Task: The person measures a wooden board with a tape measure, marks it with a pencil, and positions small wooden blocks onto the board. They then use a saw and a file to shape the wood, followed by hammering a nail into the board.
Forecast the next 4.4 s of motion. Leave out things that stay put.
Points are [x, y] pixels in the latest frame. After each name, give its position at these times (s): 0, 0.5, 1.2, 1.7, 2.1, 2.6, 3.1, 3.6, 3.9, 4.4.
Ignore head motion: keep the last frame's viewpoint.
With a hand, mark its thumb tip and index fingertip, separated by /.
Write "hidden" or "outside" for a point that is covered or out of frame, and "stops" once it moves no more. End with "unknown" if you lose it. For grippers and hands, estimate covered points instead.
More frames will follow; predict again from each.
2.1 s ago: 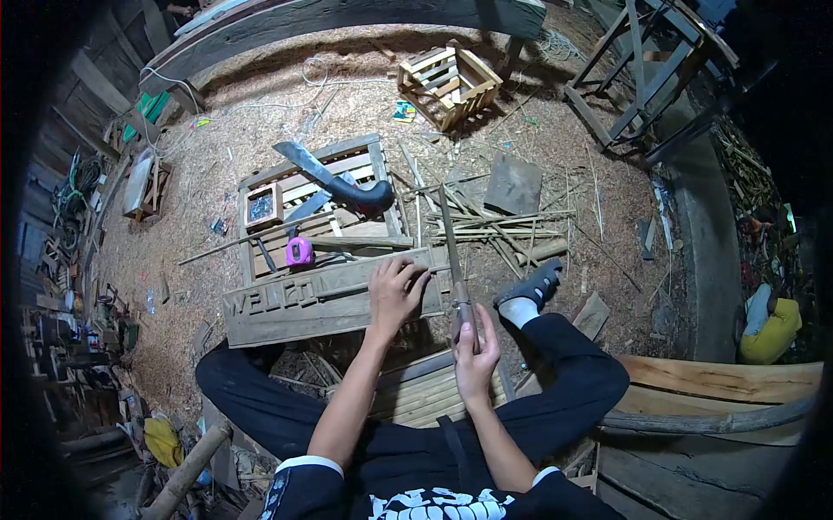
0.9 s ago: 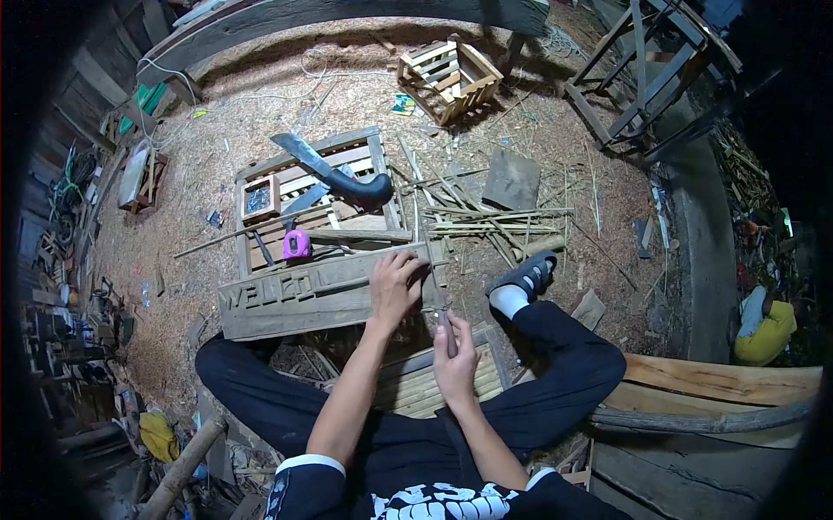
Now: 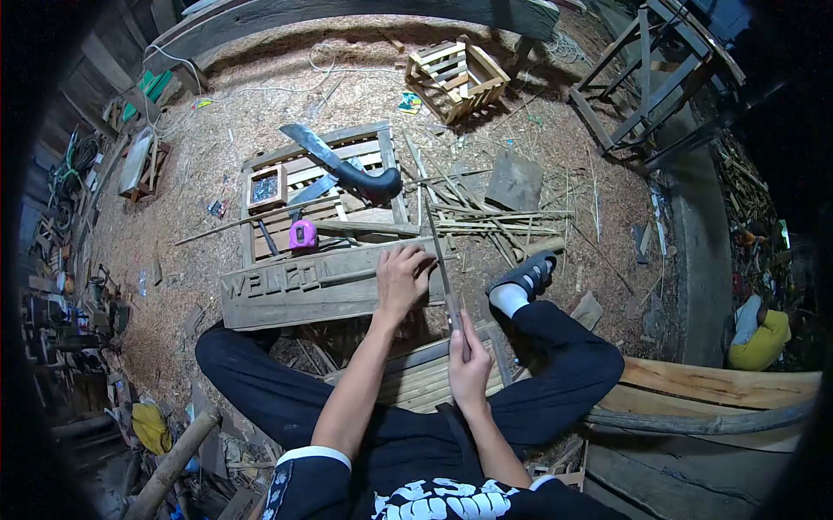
hand saw with brown handle: [445, 283] [443, 279] [442, 266] [444, 276] [444, 275] [446, 296] [445, 282] [440, 263] [443, 271] [440, 265]
right hand: [456, 328]/[465, 306] [456, 326]/[463, 304] [456, 314]/[464, 294] [456, 322]/[460, 301] [456, 318]/[461, 296] [462, 344]/[466, 321] [459, 329]/[465, 307] [453, 317]/[461, 294] [457, 324]/[468, 300] [453, 307]/[459, 287]

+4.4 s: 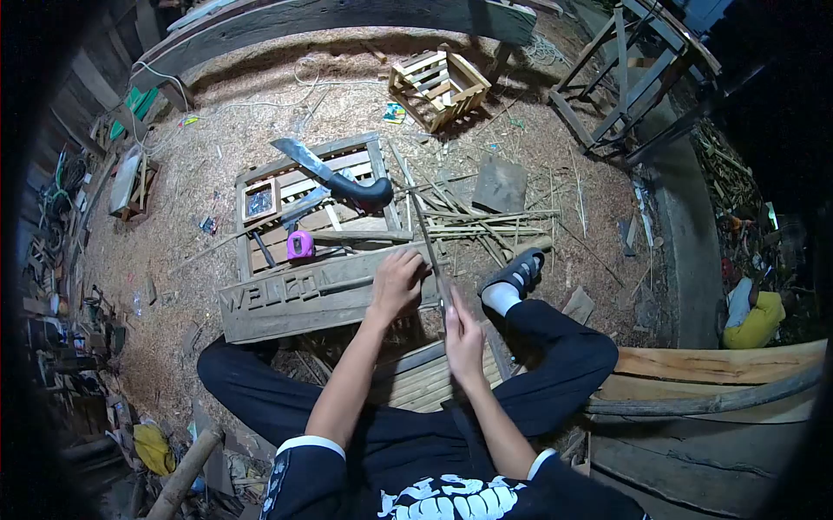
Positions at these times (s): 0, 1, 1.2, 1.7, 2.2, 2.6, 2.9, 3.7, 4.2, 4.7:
hand saw with brown handle: [435, 266] [445, 296] [441, 285] [450, 311] [443, 289] [439, 278] [448, 309] [444, 291] [440, 284] [449, 311]
right hand: [451, 306]/[454, 286] [461, 337]/[464, 317] [454, 329]/[458, 310] [466, 349]/[468, 328] [459, 330]/[462, 310] [452, 320]/[455, 302] [461, 349]/[464, 328] [456, 328]/[459, 308] [455, 324]/[459, 302] [465, 355]/[471, 332]

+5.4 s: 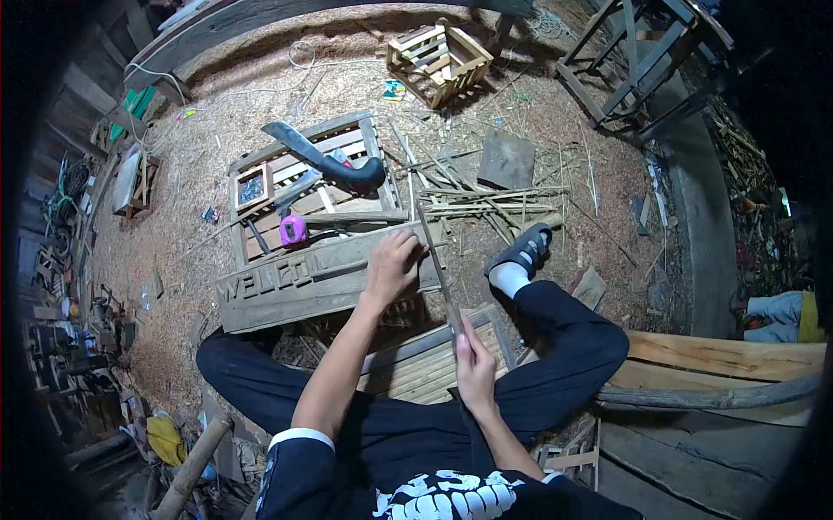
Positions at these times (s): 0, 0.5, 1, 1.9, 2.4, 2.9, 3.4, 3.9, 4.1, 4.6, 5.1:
hand saw with brown handle: [445, 286] [437, 263] [448, 265] [451, 273] [457, 285] [455, 282] [455, 278] [457, 277] [459, 281] [446, 262] [443, 248]
right hand: [459, 333]/[464, 310] [452, 303]/[453, 285] [465, 309]/[470, 288] [466, 315]/[469, 296] [475, 319]/[477, 299] [469, 317]/[471, 296] [475, 322]/[476, 303] [480, 321]/[482, 302] [480, 321]/[480, 303] [465, 298]/[467, 282] [463, 280]/[465, 265]

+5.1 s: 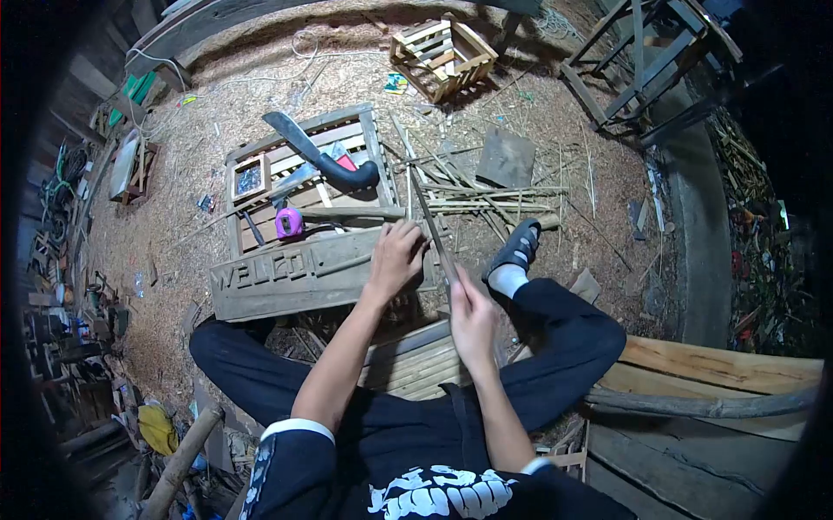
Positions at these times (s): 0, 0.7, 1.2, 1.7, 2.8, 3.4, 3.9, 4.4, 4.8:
hand saw with brown handle: [440, 247] [445, 265] [435, 241] [437, 247] [444, 263] [438, 253] [446, 274] [447, 278] [437, 249]
right hand: [459, 281]/[461, 265] [461, 301]/[462, 284] [451, 273]/[455, 255] [451, 280]/[454, 264] [462, 302]/[464, 284] [457, 290]/[460, 271] [459, 307]/[464, 286] [459, 313]/[464, 291] [455, 297]/[459, 276]

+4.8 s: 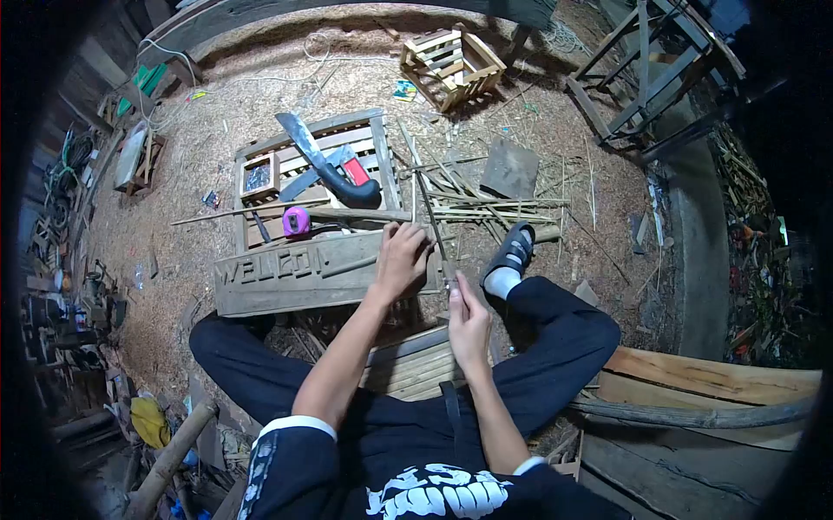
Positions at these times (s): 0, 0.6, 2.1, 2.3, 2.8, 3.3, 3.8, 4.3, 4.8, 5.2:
hand saw with brown handle: [442, 253] [442, 252] [447, 258] [435, 256] [388, 226] [352, 207] stops
thin bamboo stick: [375, 260] [375, 260] [374, 262] [358, 250] [312, 263] [297, 265] [322, 269] [337, 262] [341, 260] hidden
left hand: [430, 245]/[423, 241] [428, 246]/[423, 241] [433, 242]/[427, 233] [411, 235]/[410, 221] [307, 266]/[302, 249] [296, 268]/[289, 250] [326, 269]/[320, 257] [329, 270]/[325, 256] [328, 265]/[324, 252] [326, 273]/[322, 263]
right hand: [458, 300]/[463, 280] [460, 297]/[463, 282] [464, 306]/[470, 283] [452, 308]/[455, 287] [385, 263]/[390, 233] [356, 255]/[342, 228] [344, 268]/[330, 249] [350, 265]/[342, 252] [346, 256]/[343, 249] [352, 265]/[340, 259]

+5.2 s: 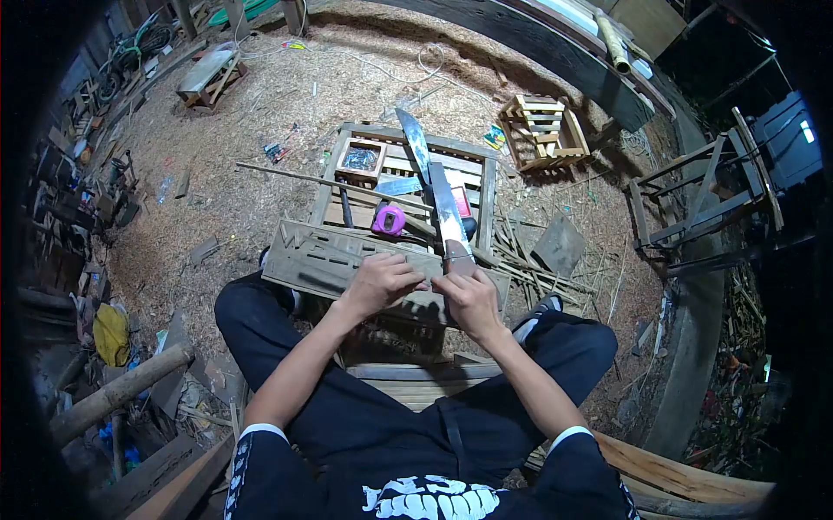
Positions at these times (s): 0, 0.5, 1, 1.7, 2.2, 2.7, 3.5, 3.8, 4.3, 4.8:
small cut bamboo piece: [428, 282] [428, 273] [421, 269] [441, 257] [444, 262] [423, 281] [419, 280] stops
left hand: [420, 285]/[421, 275] [419, 275]/[422, 264] [405, 277]/[410, 264] [404, 285]/[407, 240] [402, 279]/[403, 240] [391, 292]/[388, 248] [408, 289]/[410, 260] stops
right hand: [444, 287]/[436, 278] [437, 277]/[436, 268] [426, 276]/[425, 266] [435, 256]/[441, 249] [442, 264]/[439, 251] [425, 286]/[424, 265] stops

